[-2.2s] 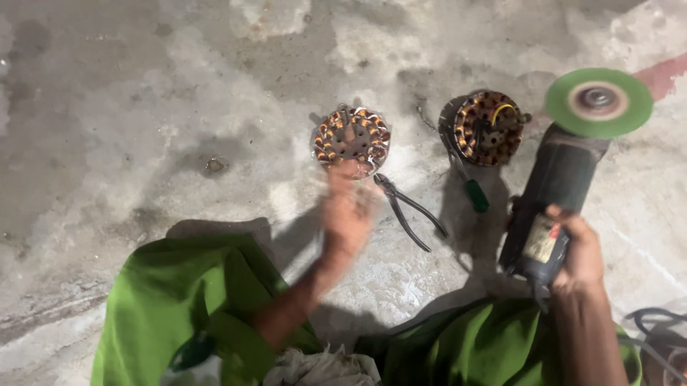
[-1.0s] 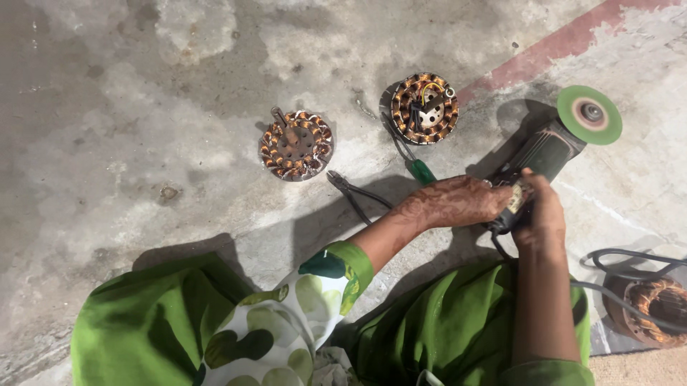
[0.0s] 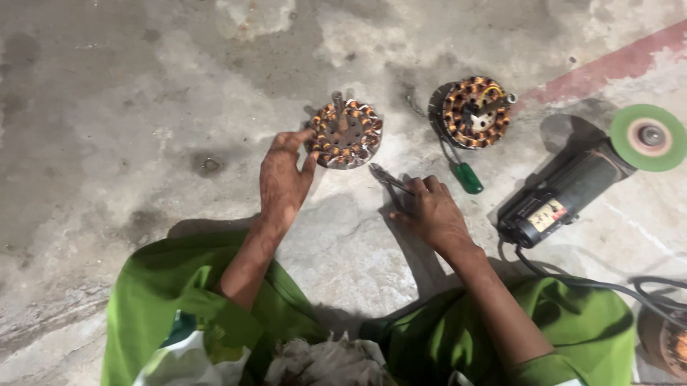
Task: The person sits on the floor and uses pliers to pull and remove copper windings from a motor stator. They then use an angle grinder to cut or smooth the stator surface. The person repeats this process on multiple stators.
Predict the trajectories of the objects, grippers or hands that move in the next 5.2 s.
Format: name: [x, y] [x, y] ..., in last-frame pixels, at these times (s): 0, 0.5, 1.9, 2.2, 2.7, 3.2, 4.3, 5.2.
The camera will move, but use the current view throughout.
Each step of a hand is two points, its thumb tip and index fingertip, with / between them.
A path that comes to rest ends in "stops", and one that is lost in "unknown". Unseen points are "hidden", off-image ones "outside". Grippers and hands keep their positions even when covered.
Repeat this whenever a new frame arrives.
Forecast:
dark metal pliers: [399, 190] [400, 189] [390, 202] [391, 201] [393, 195] [392, 194] [391, 196] [386, 194]
left hand: [320, 159]/[311, 136] [328, 153]/[320, 146] [338, 164]/[332, 145] [331, 162]/[324, 146] [331, 160]/[326, 147] [333, 160]/[330, 149] [334, 158]/[337, 151] [328, 160]/[325, 145]
right hand: [398, 214]/[412, 184] [406, 216]/[422, 198] [409, 236]/[399, 230] [408, 229]/[395, 221] [417, 228]/[405, 214] [414, 217]/[402, 204] [408, 208]/[405, 206] [409, 234]/[395, 216]

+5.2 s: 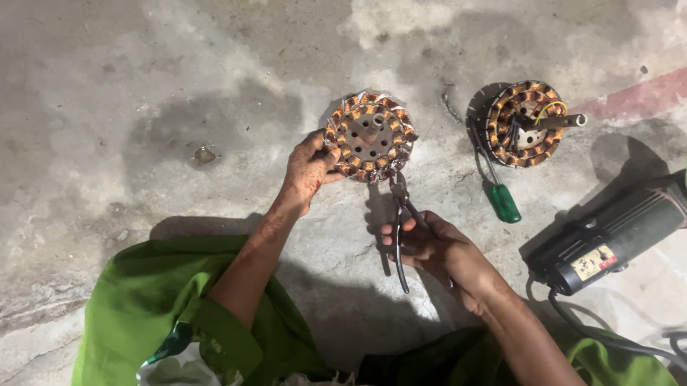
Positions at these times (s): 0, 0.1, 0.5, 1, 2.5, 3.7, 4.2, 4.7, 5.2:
dark metal pliers: [408, 223] [405, 223] [399, 208] [433, 216] [408, 218] [409, 218] [409, 220] [411, 224] [396, 225]
copper-wound stator with frayed windings: [369, 136] [371, 136] [373, 136] [374, 133] [375, 133] [384, 134] stops
left hand: [337, 151]/[335, 132] [338, 151]/[336, 132] [341, 150]/[339, 135] [349, 153]/[343, 145] [349, 154]/[345, 141] [363, 158]/[349, 131] [366, 158]/[353, 131] [360, 156]/[352, 134] [358, 160]/[347, 135]
right hand: [420, 250]/[407, 228] [419, 255]/[404, 230] [397, 233]/[391, 219] [428, 249]/[422, 225] [404, 233]/[415, 219] [415, 232]/[396, 206] [408, 237]/[419, 218] [413, 233]/[419, 220] [407, 249]/[390, 216]

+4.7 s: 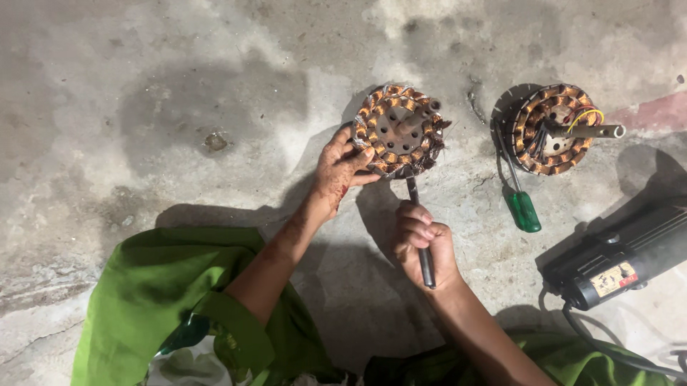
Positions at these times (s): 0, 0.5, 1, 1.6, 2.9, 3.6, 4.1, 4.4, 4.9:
dark metal pliers: [420, 223] [406, 224] [412, 220] [423, 224] [408, 231] [419, 224] [414, 222] [407, 217] [403, 227]
left hand: [371, 150]/[365, 126] [369, 153]/[359, 126] [372, 156]/[359, 126] [370, 147]/[367, 132] [376, 155]/[369, 144] [378, 157]/[366, 142] [386, 165]/[363, 152] [379, 160]/[359, 142] [371, 156]/[359, 144]
right hand: [421, 232]/[429, 220] [416, 249]/[400, 214] [424, 213]/[398, 209] [439, 194]/[436, 223] [422, 262]/[405, 231] [428, 214]/[420, 223] [408, 220]/[406, 232] [399, 225]/[407, 227] [415, 236]/[399, 233]

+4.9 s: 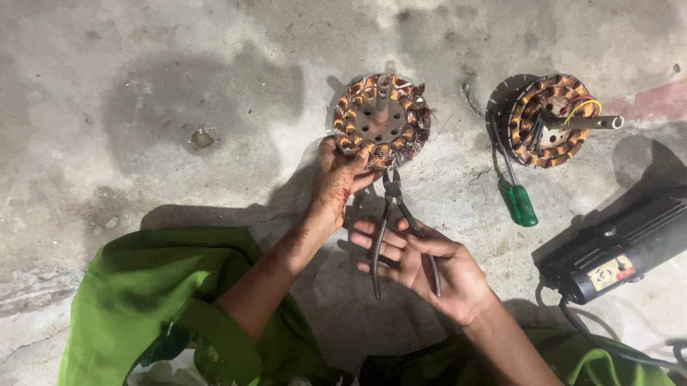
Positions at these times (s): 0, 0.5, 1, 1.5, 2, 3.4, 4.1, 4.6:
dark metal pliers: [398, 223] [395, 218] [407, 221] [400, 226] [411, 215] [402, 214] [398, 215] [390, 222]
left hand: [364, 151]/[352, 139] [370, 151]/[359, 142] [378, 154]/[360, 140] [372, 152]/[359, 139] [368, 152]/[360, 142] [373, 156]/[367, 146] [366, 152]/[361, 142] [359, 151]/[359, 148]
right hand: [411, 232]/[394, 229] [417, 235]/[394, 222] [425, 228]/[405, 223] [418, 192]/[398, 200] [419, 200]/[395, 193] [414, 212]/[408, 217] [410, 205]/[396, 223] [396, 204]/[391, 239]

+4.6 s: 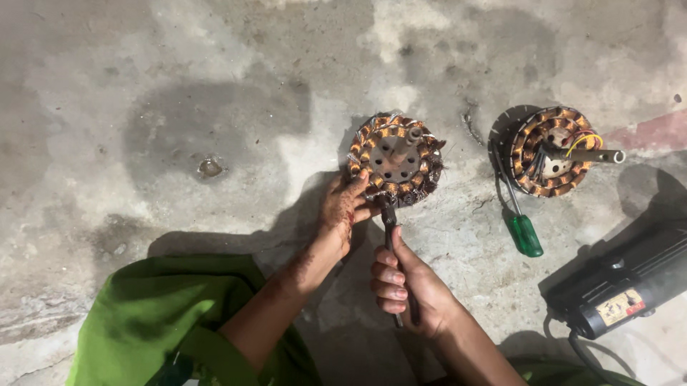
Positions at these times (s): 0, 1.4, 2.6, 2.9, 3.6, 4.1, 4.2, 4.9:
black angle grinder with green disc: [653, 267] [653, 267] [647, 249] [656, 254] [661, 260] [663, 260] [656, 256] [650, 247]
dark metal pliers: [394, 255] [477, 264] [491, 253] stops
copper-wound stator with frayed windings: [395, 159] [399, 169] [392, 169] stops
left hand: [363, 175]/[364, 172] [380, 182]/[376, 175] [361, 168]/[350, 165] [354, 183]/[342, 195] [540, 274]/[540, 235] [521, 263]/[519, 245] [512, 261]/[513, 242] [502, 245]/[511, 221]
right hand: [401, 229]/[396, 265] [465, 264]/[464, 240] [577, 247]/[613, 252] [594, 246]/[590, 243] [585, 218]/[566, 213] [611, 237]/[557, 221] [600, 233]/[549, 217] [584, 223]/[537, 204]

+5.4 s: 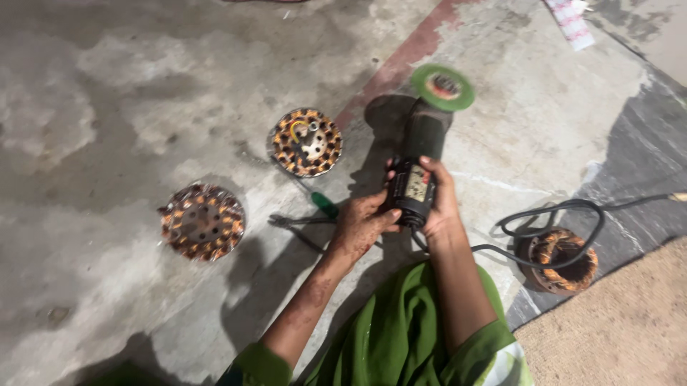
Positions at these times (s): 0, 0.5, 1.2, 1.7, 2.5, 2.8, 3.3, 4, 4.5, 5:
black angle grinder with green disc: [424, 145] [441, 114] [426, 124] [362, 179] [342, 214] stops
copper-wound stator with frayed windings: [203, 221] [203, 221] [203, 221] [220, 213] stops
left hand: [397, 210]/[397, 189] [399, 214]/[394, 180] [247, 259]/[251, 255] [235, 217]/[240, 221] [249, 218]/[247, 220] stops
right hand: [423, 159]/[394, 160] [429, 151]/[402, 146] [421, 180]/[406, 152] [379, 231]/[380, 184] [366, 262]/[365, 208] [368, 264]/[370, 206] [367, 265]/[368, 208] [368, 264]/[367, 204] [367, 264]/[364, 203] [370, 263]/[369, 199]

